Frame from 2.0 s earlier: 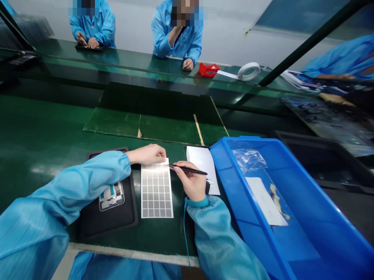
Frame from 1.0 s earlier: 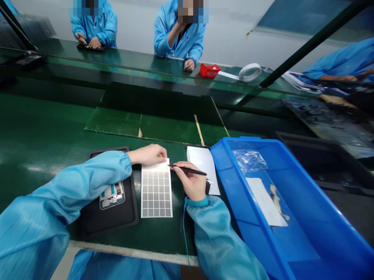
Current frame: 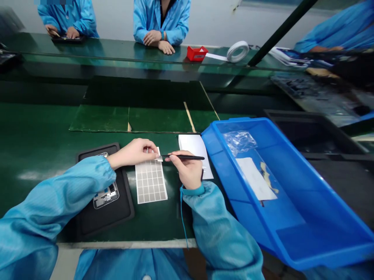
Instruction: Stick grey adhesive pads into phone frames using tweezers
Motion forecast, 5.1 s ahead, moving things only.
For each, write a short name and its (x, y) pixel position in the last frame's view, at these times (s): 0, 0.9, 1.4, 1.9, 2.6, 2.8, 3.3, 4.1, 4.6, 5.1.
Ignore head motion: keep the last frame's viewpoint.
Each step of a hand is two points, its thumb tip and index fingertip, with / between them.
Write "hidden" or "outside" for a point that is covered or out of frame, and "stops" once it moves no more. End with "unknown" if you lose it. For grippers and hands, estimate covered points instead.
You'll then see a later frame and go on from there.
black tweezers: (183, 157) (181, 158) (183, 157) (139, 171) (134, 171) (134, 170) (129, 173) stops
black tray with phone frame: (105, 192) (105, 192) (107, 185) (123, 200) (121, 198) stops
small grey adhesive pad: (159, 159) (158, 159) (160, 156) (118, 179) (114, 178) stops
left hand: (158, 155)/(157, 155) (156, 155)/(156, 154) (95, 150)/(95, 148) (114, 166)/(113, 157) (108, 188)/(111, 180) (110, 191)/(113, 179) (104, 187)/(107, 181) stops
right hand: (171, 154)/(172, 154) (168, 156)/(170, 155) (169, 153)/(172, 153) (124, 173)/(128, 173) (120, 172)/(125, 172) (119, 171)/(124, 172) (116, 174)/(120, 174) stops

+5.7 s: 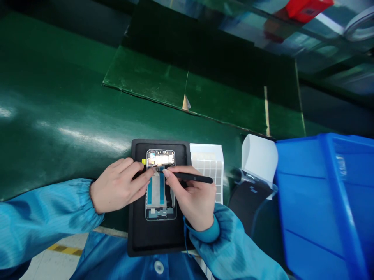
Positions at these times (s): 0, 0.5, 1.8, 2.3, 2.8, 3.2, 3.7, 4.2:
black tweezers: (187, 177) (186, 176) (194, 173) (194, 173) (194, 173) (197, 172) (211, 179) (212, 201)
black tray with phone frame: (161, 195) (161, 195) (161, 195) (161, 195) (161, 195) (160, 195) (124, 182) (24, 140)
left hand: (146, 181)/(153, 170) (148, 182)/(156, 169) (147, 182)/(153, 173) (147, 182)/(155, 170) (147, 181)/(152, 169) (137, 164)/(126, 164) (104, 145)/(94, 150) (153, 123)/(145, 118)
right hand: (166, 172)/(168, 170) (167, 171)/(168, 170) (173, 168)/(175, 167) (173, 169)/(176, 167) (173, 168)/(176, 167) (178, 167)/(179, 166) (195, 179)/(189, 170) (204, 193)/(195, 189)

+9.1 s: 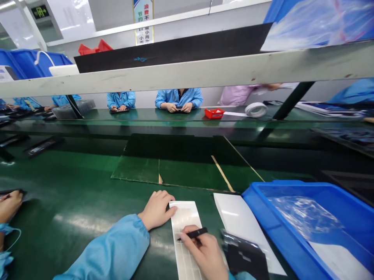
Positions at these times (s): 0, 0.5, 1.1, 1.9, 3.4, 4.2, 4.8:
black tweezers: (192, 234) (192, 232) (191, 235) (192, 235) (215, 225) (218, 218) (216, 220)
black tray with phone frame: hidden (182, 111) (182, 111) (182, 111) (132, 174) (138, 248) (138, 248)
left hand: (175, 207)/(175, 202) (174, 206)/(174, 202) (174, 206)/(174, 203) (174, 207)/(174, 203) (111, 167)/(116, 160) (191, 227)/(194, 215) (190, 230)/(194, 215)
right hand: (181, 231)/(182, 237) (180, 231)/(180, 236) (180, 232)/(180, 236) (180, 233)/(181, 237) (203, 215)/(197, 212) (202, 216)/(203, 212) (202, 217)/(202, 215)

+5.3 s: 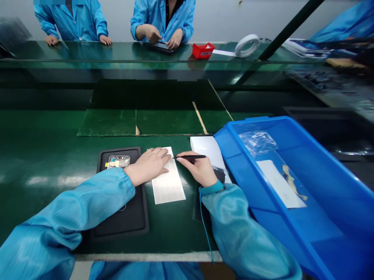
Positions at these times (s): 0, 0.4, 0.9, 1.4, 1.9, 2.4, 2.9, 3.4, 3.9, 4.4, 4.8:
black tweezers: (190, 157) (198, 159) (195, 164) (191, 164) (193, 164) (194, 163) (162, 173) (152, 170) (153, 171) (150, 175) (149, 175)
black tray with phone frame: (119, 192) (119, 192) (119, 192) (119, 192) (119, 192) (121, 189) (138, 200) stops
small grey adhesive pad: (172, 159) (174, 161) (170, 166) (169, 168) (168, 167) (168, 165) (138, 180) (130, 176) stops
left hand: (167, 170)/(171, 157) (166, 170)/(170, 157) (170, 164)/(169, 167) (167, 164)/(166, 166) (160, 161)/(162, 158) (101, 181)/(103, 161) (121, 203)/(122, 176) (128, 196)/(131, 179) (128, 196)/(131, 179) (126, 192)/(125, 175) (127, 191)/(125, 175)
right hand: (178, 158)/(178, 156) (184, 158)/(184, 157) (181, 164)/(181, 161) (177, 166)/(177, 163) (178, 164)/(179, 163) (179, 162)/(180, 161) (147, 173)/(151, 175) (138, 170)/(142, 170) (140, 172)/(142, 172) (138, 177)/(139, 176) (136, 177)/(137, 176)

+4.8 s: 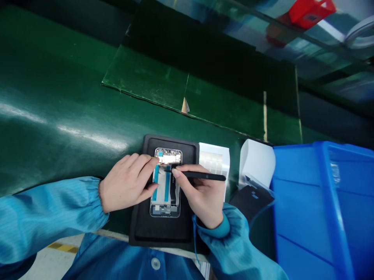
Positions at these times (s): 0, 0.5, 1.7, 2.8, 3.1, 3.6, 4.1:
left hand: (158, 182)/(158, 160) (157, 182)/(158, 160) (156, 182)/(161, 164) (155, 183)/(165, 167) (155, 183)/(163, 173) (155, 184)/(160, 172) (144, 165)/(137, 164)

